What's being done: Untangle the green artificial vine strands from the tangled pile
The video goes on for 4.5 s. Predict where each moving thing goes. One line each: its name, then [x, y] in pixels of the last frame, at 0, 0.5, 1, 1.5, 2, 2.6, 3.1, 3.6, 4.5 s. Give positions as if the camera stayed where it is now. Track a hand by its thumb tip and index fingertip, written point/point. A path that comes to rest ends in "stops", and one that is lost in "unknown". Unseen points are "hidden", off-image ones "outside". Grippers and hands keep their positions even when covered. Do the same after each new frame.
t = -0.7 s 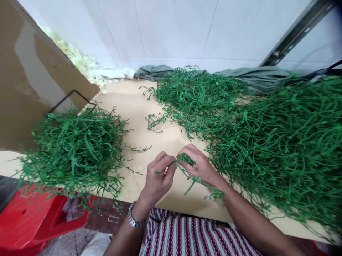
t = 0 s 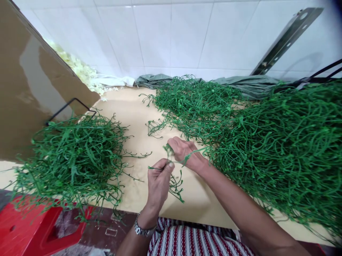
small bunch of green vine sprigs: [169, 149] [187, 138] [187, 166] [194, 158] [190, 169] [187, 163] [188, 167] [189, 166] [190, 163]
thin green vine stem: [178, 163] [179, 172] [185, 176] [180, 162] [173, 168] [176, 169] [179, 167] [178, 170] [176, 181]
left hand: [176, 167]/[174, 177] [169, 169]/[172, 168] [175, 165]/[179, 154] [180, 181]/[185, 178] [176, 168]/[174, 165] [175, 172]/[179, 170] [175, 177]/[182, 168] [177, 172]/[180, 173] [179, 171]/[176, 170]
right hand: [179, 143]/[175, 144] [176, 141]/[178, 140] [191, 166]/[186, 168] [184, 160]/[186, 163] [178, 173]/[177, 174] [177, 168]/[187, 173] [179, 167]/[184, 176] unknown

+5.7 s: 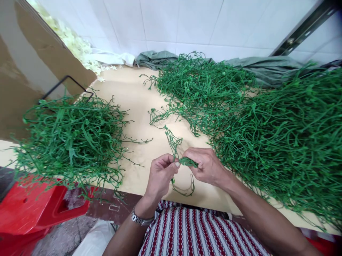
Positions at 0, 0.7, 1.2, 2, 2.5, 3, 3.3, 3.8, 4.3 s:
small bunch of green vine sprigs: [188, 162] [227, 138] [217, 143] [191, 160] [193, 159] [195, 164] [196, 167] [194, 161] [193, 159]
thin green vine stem: [176, 169] [159, 165] [169, 159] [178, 180] [178, 180] [178, 184] [179, 187] [175, 185] [175, 172]
left hand: [181, 163]/[176, 167] [172, 167]/[168, 171] [173, 157]/[177, 159] [178, 163]/[176, 170] [178, 159]/[177, 166] [180, 162]/[180, 171] [182, 162]/[181, 169] [181, 162]/[182, 167] [180, 163]/[183, 164]
right hand: [192, 164]/[186, 167] [211, 150]/[206, 154] [205, 144]/[205, 146] [182, 176]/[175, 152] [182, 169]/[184, 142] [186, 172]/[178, 157] [187, 173]/[178, 160] [185, 167]/[181, 158] [188, 164]/[190, 165]

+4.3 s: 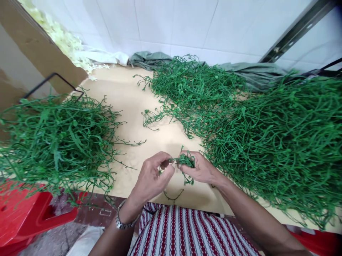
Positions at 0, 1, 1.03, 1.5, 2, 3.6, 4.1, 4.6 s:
small bunch of green vine sprigs: [186, 161] [176, 155] [176, 153] [172, 145] hidden [177, 140] hidden hidden
thin green vine stem: [168, 174] [165, 178] [166, 178] [168, 178] [187, 176] [182, 169] outside hidden
left hand: [172, 166]/[175, 167] [171, 156]/[166, 153] [171, 156]/[165, 153] [175, 154]/[170, 150] [174, 146]/[171, 139] [181, 166]/[177, 163] outside outside
right hand: [181, 166]/[183, 168] [178, 157]/[174, 155] [178, 156]/[174, 154] [177, 145]/[175, 144] unknown

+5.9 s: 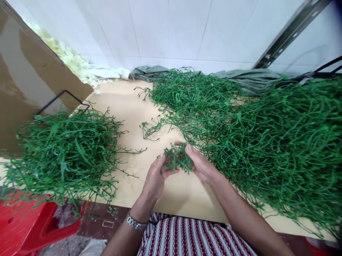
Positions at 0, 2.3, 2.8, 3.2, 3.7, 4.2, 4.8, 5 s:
branched green vine strand: [153, 128] [153, 128] [153, 128] [153, 128] [156, 115] [163, 116] [164, 157] [167, 170]

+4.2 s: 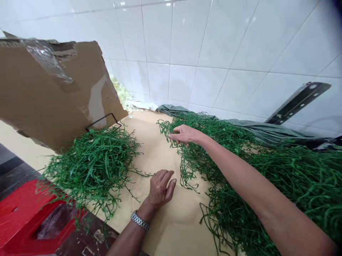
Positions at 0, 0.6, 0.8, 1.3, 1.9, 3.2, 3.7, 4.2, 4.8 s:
branched green vine strand: [178, 148] [171, 187] [171, 202] [179, 220] [186, 235] [186, 238] [185, 239] [185, 242] [183, 245]
left hand: [174, 180]/[176, 176] [168, 179]/[168, 174] [162, 180]/[163, 183] [166, 205]/[169, 208] [179, 211]/[178, 213] [178, 207]/[182, 209] [174, 206]/[176, 209] [173, 213]/[174, 219] [174, 214]/[173, 220]
right hand: [169, 137]/[176, 141] [167, 167]/[166, 169] [168, 185]/[167, 181] [193, 207]/[188, 204] [186, 208]/[182, 205] [191, 204]/[188, 207] [182, 204]/[182, 193] [178, 212]/[179, 212] [183, 224]/[182, 224]

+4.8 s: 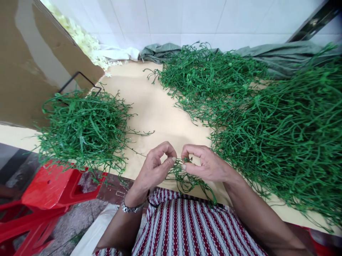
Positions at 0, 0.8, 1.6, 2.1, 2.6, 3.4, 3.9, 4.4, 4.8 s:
branched green vine strand: [187, 178] [185, 178] [183, 181] [185, 174] [188, 174] [189, 174] [187, 177] [191, 174] [185, 171]
left hand: [175, 158]/[175, 163] [175, 160]/[177, 162] [179, 166]/[178, 171] [176, 143]/[175, 140] [174, 153]/[173, 154] [178, 155]/[177, 157] [177, 153]/[173, 161] [181, 143]/[178, 150] [170, 141]/[172, 144]
right hand: [186, 164]/[185, 164] [186, 160]/[179, 158] [198, 168]/[198, 180] [179, 159]/[177, 157] [183, 156]/[180, 153] [178, 159]/[174, 140] [186, 150]/[183, 150] [182, 124]/[179, 120] [181, 125]/[176, 121]

